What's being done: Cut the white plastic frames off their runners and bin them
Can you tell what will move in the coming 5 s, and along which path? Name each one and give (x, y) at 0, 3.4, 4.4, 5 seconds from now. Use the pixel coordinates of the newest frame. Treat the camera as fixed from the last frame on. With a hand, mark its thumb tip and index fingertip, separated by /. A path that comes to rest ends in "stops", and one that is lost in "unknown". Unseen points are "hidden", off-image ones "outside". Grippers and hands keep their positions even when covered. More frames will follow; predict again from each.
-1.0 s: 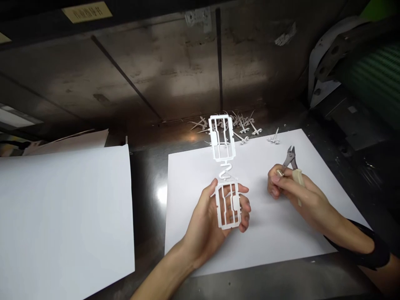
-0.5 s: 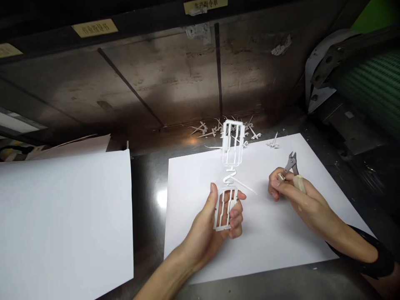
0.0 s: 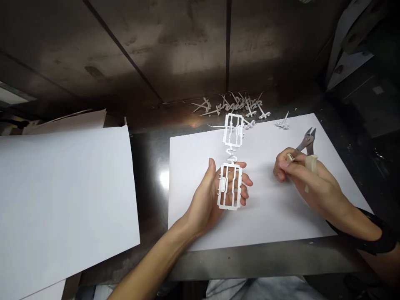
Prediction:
side cutters with cream handles: (307, 148) (279, 195) (287, 163) (290, 176)
white plastic frame: (229, 187) (240, 193) (209, 159) (216, 175)
white plastic frame with curly runner: (234, 132) (281, 162) (238, 149) (255, 168)
left hand: (216, 156)/(247, 168) (258, 203)/(256, 211) (226, 159)/(221, 147) (236, 172)/(235, 167)
right hand: (280, 161)/(285, 174) (263, 203)/(275, 212) (272, 167)/(274, 170) (268, 171)/(262, 161)

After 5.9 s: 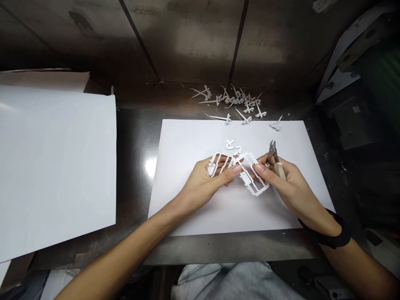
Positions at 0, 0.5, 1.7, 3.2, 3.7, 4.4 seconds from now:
side cutters with cream handles: (276, 159) (277, 167) (289, 146) (274, 161) (283, 158) (290, 172)
white plastic frame: (221, 165) (216, 163) (217, 171) (221, 174) (214, 165) (222, 177)
white plastic frame with curly runner: (252, 173) (245, 180) (236, 170) (239, 182) (245, 184) (244, 179)
left hand: (245, 171)/(238, 175) (241, 171)/(236, 173) (220, 150)/(241, 152) (242, 176)/(240, 175) (233, 162)/(234, 165) (243, 179)/(238, 180)
right hand: (256, 166)/(256, 171) (253, 175)/(256, 179) (278, 153)/(275, 162) (250, 177)/(252, 182) (254, 173)/(257, 176) (252, 178)/(255, 181)

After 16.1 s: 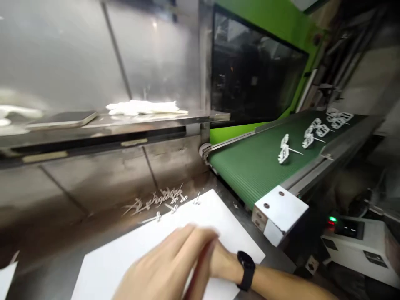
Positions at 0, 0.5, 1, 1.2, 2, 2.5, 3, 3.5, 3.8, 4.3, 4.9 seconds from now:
side cutters with cream handles: hidden hidden (203, 243) (201, 229) (197, 229) (197, 232) (193, 241) (194, 240) (194, 239) (198, 232) (196, 233)
pair of white plastic frames on a runner: (284, 149) (290, 140) (146, 243) (107, 266) (124, 256) (122, 254) (142, 250) (142, 251) (132, 252) (136, 259) (134, 257)
left hand: (235, 228)/(232, 223) (283, 153)/(281, 148) (176, 278)/(179, 253) (150, 283)/(152, 266) (134, 266)/(160, 250) (131, 271)/(159, 255) (140, 266)/(171, 265) (139, 262)/(171, 268) (138, 262)/(166, 270) (157, 270)/(159, 281) (134, 266)/(154, 276)

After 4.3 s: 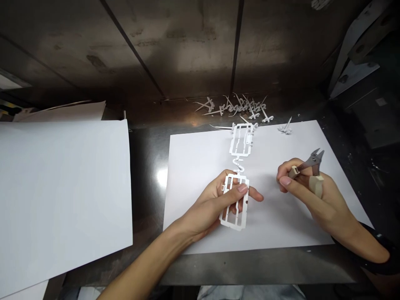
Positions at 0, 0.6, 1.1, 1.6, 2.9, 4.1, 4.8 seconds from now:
side cutters with cream handles: (312, 168) (309, 168) (303, 173) (280, 193) (278, 203) (288, 202) (286, 202)
pair of white plastic frames on a runner: (238, 166) (236, 161) (240, 164) (251, 166) (259, 182) (272, 189) (265, 183)
left hand: (250, 183)/(242, 187) (218, 162)/(238, 181) (227, 170)/(236, 186) (254, 192)/(252, 192) (259, 205)/(256, 213) (258, 204)/(259, 213) (260, 208)/(261, 220)
right hand: (280, 176)/(280, 183) (277, 178)/(278, 185) (275, 178)/(274, 185) (262, 196)/(269, 201) (262, 209)/(273, 224) (274, 202)/(278, 203) (272, 207)/(280, 219)

